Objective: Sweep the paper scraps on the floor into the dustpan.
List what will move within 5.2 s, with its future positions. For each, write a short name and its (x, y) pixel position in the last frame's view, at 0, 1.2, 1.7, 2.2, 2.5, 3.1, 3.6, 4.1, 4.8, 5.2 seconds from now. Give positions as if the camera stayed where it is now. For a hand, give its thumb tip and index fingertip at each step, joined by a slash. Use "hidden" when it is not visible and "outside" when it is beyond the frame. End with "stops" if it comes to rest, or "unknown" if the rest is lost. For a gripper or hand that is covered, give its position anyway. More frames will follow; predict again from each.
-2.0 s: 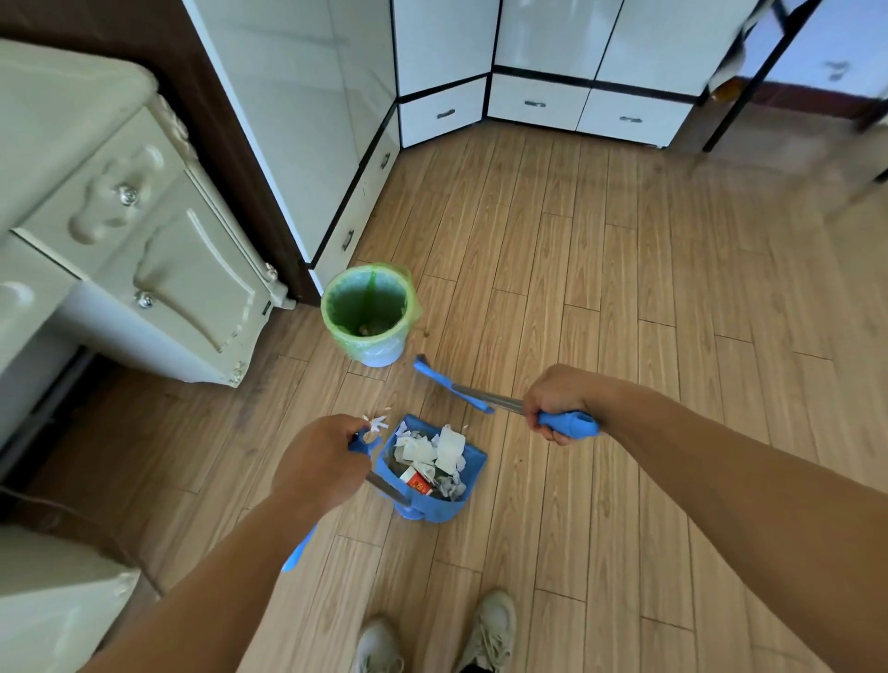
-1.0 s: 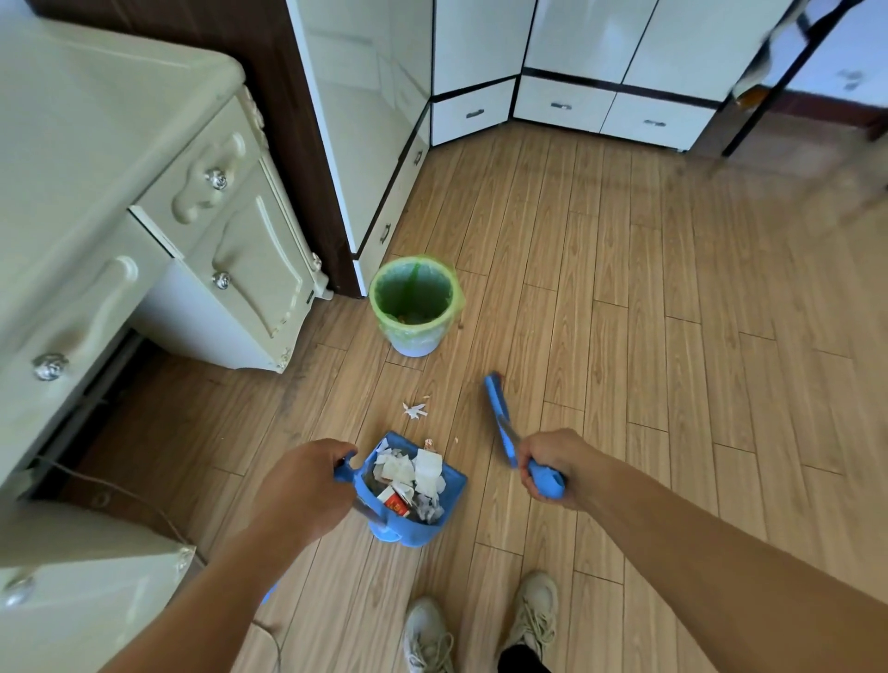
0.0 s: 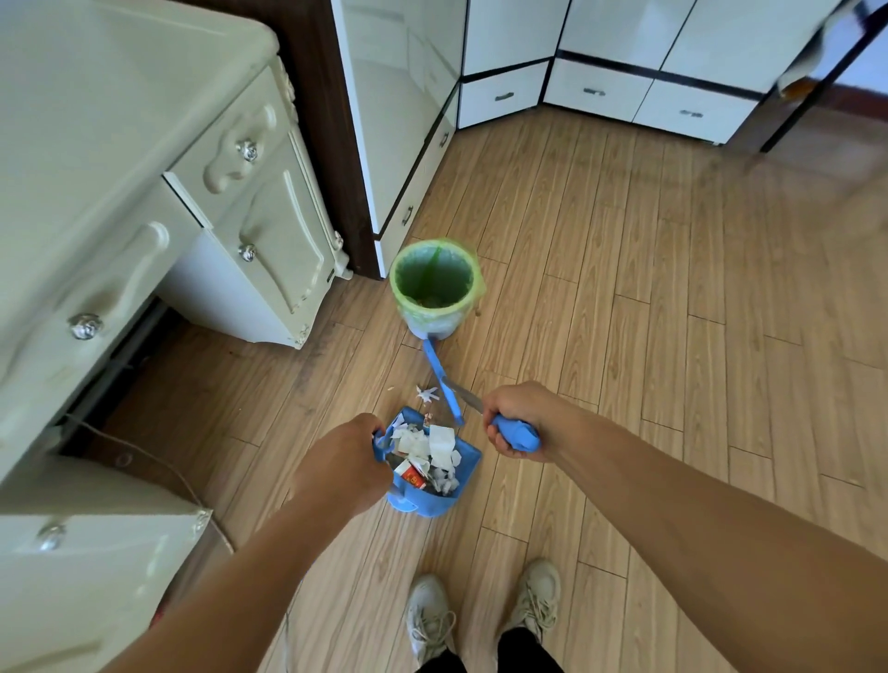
blue broom with metal handle: (470, 398) (454, 486) (483, 496) (481, 511) (447, 551) (424, 534) (400, 510) (335, 506) (363, 488) (400, 494)
blue long-handled dustpan: (423, 470) (408, 517) (416, 557) (412, 567) (399, 566) (390, 574) (347, 605) (324, 610) stops
pile of paper scraps: (425, 455) (407, 499) (418, 540) (415, 549) (402, 548) (388, 550) (351, 588) (325, 593) stops
left hand: (371, 456)/(382, 440) (352, 482)/(366, 454) (349, 517)/(361, 477) (353, 527)/(364, 485) (352, 529)/(354, 504) (340, 546)/(345, 540) (253, 581)/(270, 573) (251, 581)/(256, 587) (244, 583)/(251, 579) (236, 599)/(256, 596)
right hand: (489, 425)/(489, 416) (503, 519)/(498, 520) (529, 532)/(525, 533) (529, 537)/(528, 545) (495, 588)/(492, 592) (454, 551)/(449, 553) (435, 523)/(432, 527) (365, 528)/(364, 527) (391, 510)/(391, 506) (429, 518)/(430, 518)

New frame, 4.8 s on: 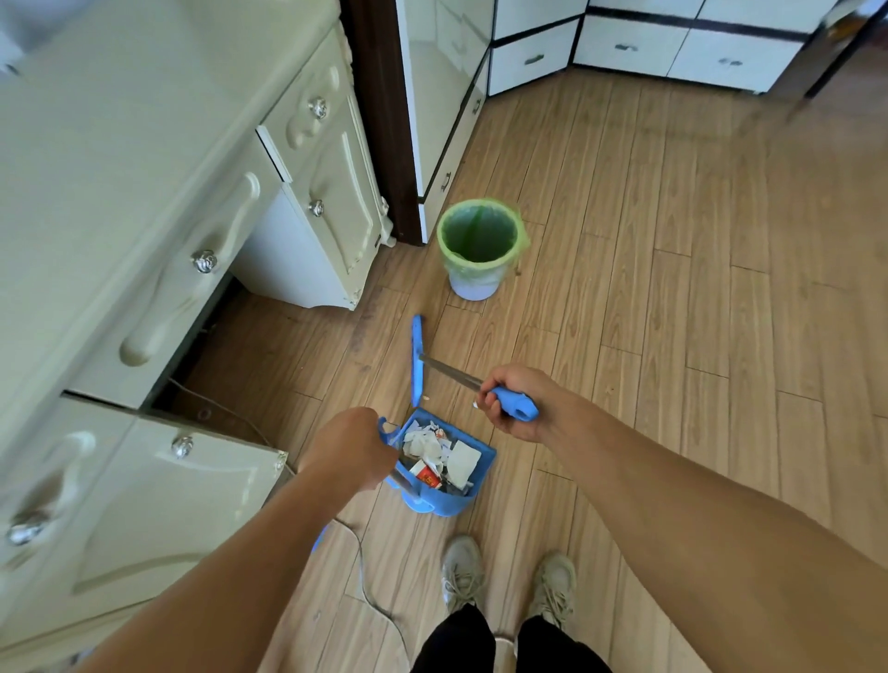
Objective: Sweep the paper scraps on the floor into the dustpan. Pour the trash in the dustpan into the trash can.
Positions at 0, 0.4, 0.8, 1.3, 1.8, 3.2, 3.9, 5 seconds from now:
blue broom with metal handle: (459, 376) (490, 382) (525, 359) (520, 395) (524, 410) (623, 329) (772, 260) (681, 112)
blue long-handled dustpan: (438, 470) (443, 466) (464, 460) (481, 456) (490, 456) (569, 402) (667, 343) (572, 174)
pile of paper scraps: (440, 457) (444, 454) (464, 446) (482, 443) (488, 445) (565, 387) (646, 326) (547, 175)
left hand: (372, 445)/(375, 445) (369, 454)/(383, 455) (408, 450)/(412, 449) (423, 442)/(432, 442) (424, 442)/(433, 441) (513, 353)/(514, 362) (577, 273)/(587, 285) (485, 228)/(478, 219)
right hand: (484, 394)/(486, 388) (517, 403)/(519, 399) (554, 380)/(554, 377) (559, 411)/(560, 409) (566, 422)/(568, 421) (656, 338)/(664, 337) (811, 270)/(837, 253) (715, 185)/(708, 178)

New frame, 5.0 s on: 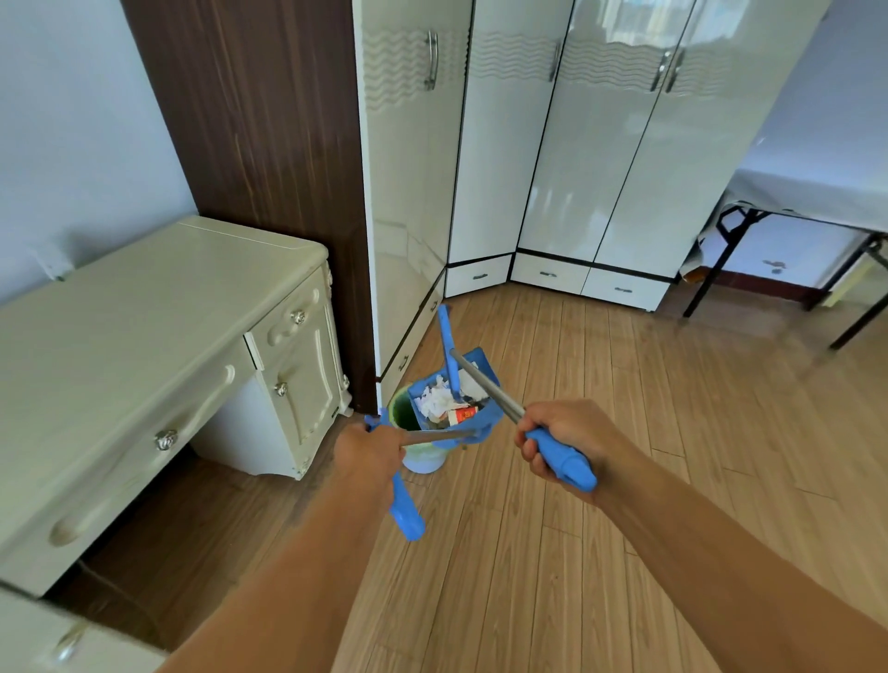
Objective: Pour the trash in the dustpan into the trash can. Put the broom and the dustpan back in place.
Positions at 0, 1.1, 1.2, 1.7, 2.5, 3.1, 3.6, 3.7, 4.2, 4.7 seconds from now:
blue broom with metal handle: (495, 393) (435, 399) (432, 401) (428, 407) (431, 404) (443, 410) (476, 396) (483, 394) (505, 404) (512, 450)
blue long-handled dustpan: (457, 405) (416, 376) (415, 375) (413, 368) (418, 370) (426, 369) (473, 343) (491, 357) (519, 484) (481, 535)
pile of paper scraps: (447, 400) (411, 402) (409, 409) (421, 426) stops
left hand: (396, 439)/(391, 433) (400, 471)/(388, 469) (401, 469)/(389, 466) (403, 476)/(394, 471) (402, 463)/(394, 457) (407, 454)/(398, 447) (411, 412)/(409, 404) (417, 408)/(421, 399) (484, 432)/(485, 437) (481, 465)/(476, 476)
right hand: (520, 435)/(513, 432) (465, 450)/(450, 428) (458, 452)/(447, 430) (455, 457)/(440, 445) (455, 449)/(450, 434) (468, 453)/(460, 436) (505, 432)/(501, 431) (513, 429)/(502, 429) (525, 419)/(521, 418) (513, 458)/(508, 451)

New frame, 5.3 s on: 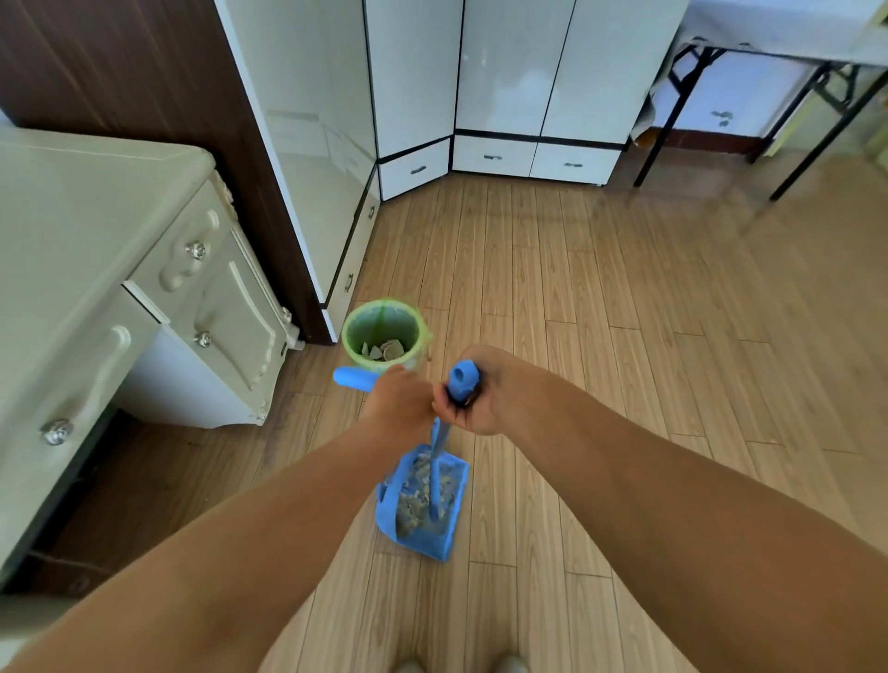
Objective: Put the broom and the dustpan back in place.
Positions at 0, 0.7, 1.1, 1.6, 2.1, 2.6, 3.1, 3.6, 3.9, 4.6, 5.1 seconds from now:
blue broom with metal handle: (443, 430) (424, 438) (433, 448) (421, 453) (425, 449) (426, 458) (402, 445) (318, 410) (273, 394) (245, 382) (260, 391)
blue long-handled dustpan: (420, 502) (437, 530) (437, 529) (437, 532) (440, 533) (440, 532) (418, 512) (352, 501) (315, 472) (287, 450) (308, 454)
left hand: (424, 389)/(420, 400) (431, 448)/(407, 422) (414, 431)/(403, 413) (400, 416)/(393, 411) (427, 436)/(366, 428) (414, 428)/(397, 423) (370, 401)/(368, 405) (297, 364)/(267, 364) (244, 337)/(215, 341) (192, 325)/(167, 329) (207, 335)/(181, 335)
right hand: (445, 382)/(441, 380) (398, 380)/(398, 386) (409, 380)/(410, 387) (384, 379)/(382, 393) (396, 387)/(397, 399) (391, 388)/(393, 399) (368, 360)/(362, 393) (350, 360)/(345, 367) (328, 343)/(325, 351) (270, 343)/(263, 344) (286, 343)/(278, 345)

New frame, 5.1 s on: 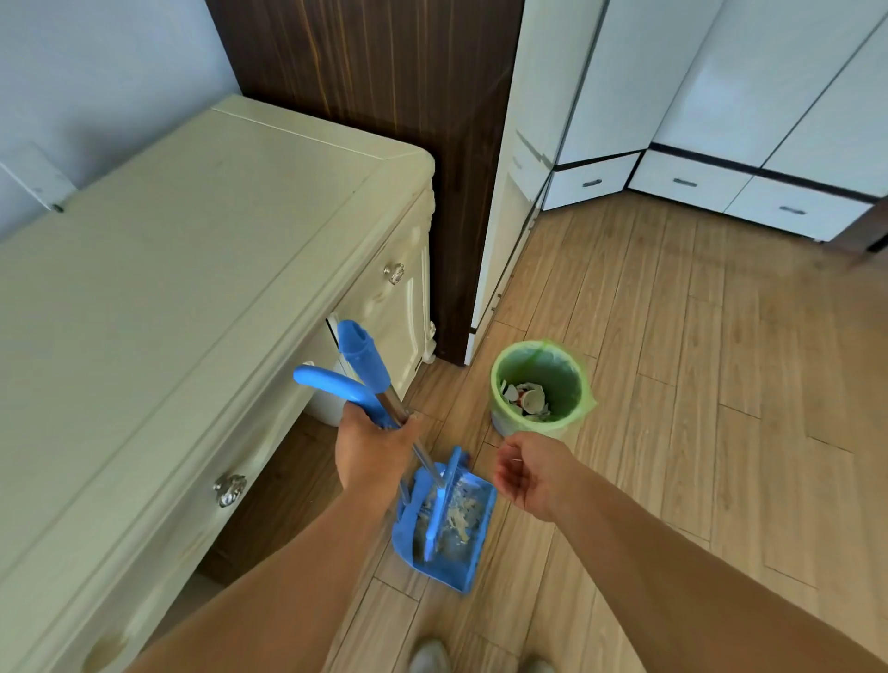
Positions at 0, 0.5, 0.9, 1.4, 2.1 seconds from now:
blue broom with metal handle: (415, 444) (400, 446) (369, 452) stops
blue long-handled dustpan: (444, 526) (446, 524) (474, 522) stops
left hand: (416, 417)/(388, 413) (430, 448)/(379, 447) (522, 445)/(508, 444) (519, 435)/(510, 434) (490, 402)/(491, 409)
right hand: (502, 448)/(497, 453) (522, 462)/(516, 461) (556, 451)/(552, 454) (540, 445)/(541, 449) (528, 422)/(530, 422)

